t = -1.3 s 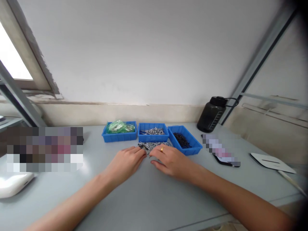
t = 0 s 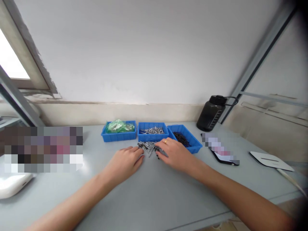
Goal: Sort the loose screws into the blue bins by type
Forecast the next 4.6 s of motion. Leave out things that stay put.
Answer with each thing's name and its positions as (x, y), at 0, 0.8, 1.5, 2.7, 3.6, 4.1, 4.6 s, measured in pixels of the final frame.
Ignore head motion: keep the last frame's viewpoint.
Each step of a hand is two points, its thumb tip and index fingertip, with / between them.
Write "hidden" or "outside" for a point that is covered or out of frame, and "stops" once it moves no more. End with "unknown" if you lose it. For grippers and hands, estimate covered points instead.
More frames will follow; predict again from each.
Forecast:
left hand: (142, 156)/(141, 157) (144, 159)/(141, 162) (145, 159)/(148, 154) (146, 160)/(143, 164) (146, 157)/(151, 159) (145, 153)/(146, 156) (148, 156)/(151, 160)
right hand: (158, 152)/(156, 147) (162, 157)/(159, 159) (161, 158)/(155, 163) (154, 162)/(152, 163) (155, 161)/(153, 162) (155, 159)/(151, 157) (155, 157)/(152, 156)

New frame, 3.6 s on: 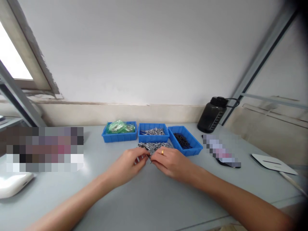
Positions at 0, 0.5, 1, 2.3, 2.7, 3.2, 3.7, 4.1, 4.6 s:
silver screw: (150, 157) (148, 155) (152, 155) (150, 156) (148, 155) (147, 152) (147, 149) (146, 148) (146, 147)
left hand: (146, 158)/(151, 160) (145, 154)/(147, 157) (149, 156)/(152, 161) (147, 155)/(150, 156) (147, 156)/(149, 157) (146, 153)/(148, 154) (146, 151)/(149, 151) (144, 150)/(148, 149) (143, 149)/(145, 147)
right hand: (155, 162)/(153, 163) (156, 160)/(151, 159) (155, 158)/(153, 157) (155, 164)/(157, 165) (155, 169)/(154, 167) (156, 164)/(150, 158) (155, 164)/(148, 149) (154, 165)/(147, 149) (155, 163)/(148, 144)

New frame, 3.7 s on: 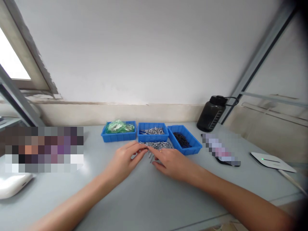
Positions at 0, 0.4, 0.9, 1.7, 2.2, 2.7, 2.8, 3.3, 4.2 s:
silver screw: (146, 149) (146, 148) (145, 146) (144, 152) (150, 153) (152, 154) (153, 155) (151, 152) hidden
left hand: (145, 151)/(148, 150) (144, 150)/(147, 149) (142, 148)/(145, 147) (142, 154)/(145, 154) (148, 153)/(150, 154) (148, 154)/(150, 158) (149, 157)/(150, 160) (146, 155)/(148, 159) (145, 155)/(147, 153)
right hand: (155, 163)/(148, 149) (154, 165)/(146, 149) (154, 163)/(148, 144) (153, 167)/(144, 152) (153, 161)/(152, 155) (156, 156)/(155, 157) (156, 155)/(157, 157) (157, 157)/(153, 152) (160, 153)/(159, 151)

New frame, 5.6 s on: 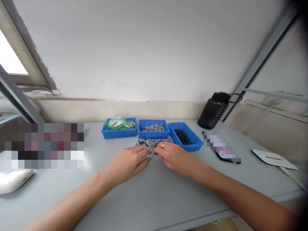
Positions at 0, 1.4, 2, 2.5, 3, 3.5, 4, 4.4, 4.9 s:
silver screw: hidden (153, 149) (155, 144) (156, 146) (156, 149) (154, 146) (154, 142) (152, 141) (151, 142)
left hand: (148, 159)/(148, 158) (150, 152)/(154, 151) (152, 147)/(154, 148) (153, 148)/(155, 146) (155, 150)/(157, 150) (153, 148)/(155, 147) (151, 144)/(152, 144) (149, 142)/(150, 144) (148, 141)/(149, 143)
right hand: (165, 155)/(158, 158) (157, 151)/(154, 154) (158, 147)/(154, 144) (158, 146)/(157, 149) (157, 150)/(157, 155) (157, 148)/(155, 149) (159, 145)/(157, 147) (159, 146)/(156, 142) (158, 150)/(153, 148)

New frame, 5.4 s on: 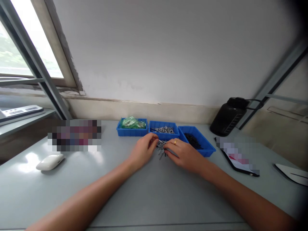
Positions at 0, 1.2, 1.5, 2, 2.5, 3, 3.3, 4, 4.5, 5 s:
left hand: (157, 140)/(159, 140) (160, 155)/(159, 154) (157, 152)/(156, 155) (157, 147)/(157, 149) (159, 146)/(159, 150) (160, 147)/(160, 151) (159, 147)/(159, 149) (160, 167)/(150, 171) (155, 172)/(157, 165) (163, 151)/(161, 150)
right hand: (168, 151)/(164, 150) (167, 157)/(163, 157) (167, 156)/(163, 157) (167, 154)/(163, 152) (168, 150)/(165, 148) (169, 149)/(168, 153) stops

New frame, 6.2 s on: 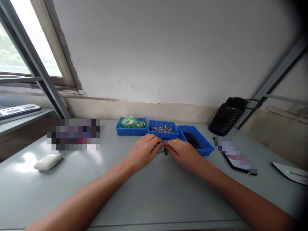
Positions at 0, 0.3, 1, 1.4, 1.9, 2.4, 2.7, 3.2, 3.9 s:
right hand: (168, 146)/(165, 148) (169, 142)/(166, 143) (170, 141)/(166, 141) (166, 148)/(166, 152) (167, 145)/(163, 142) (168, 144)/(166, 144) stops

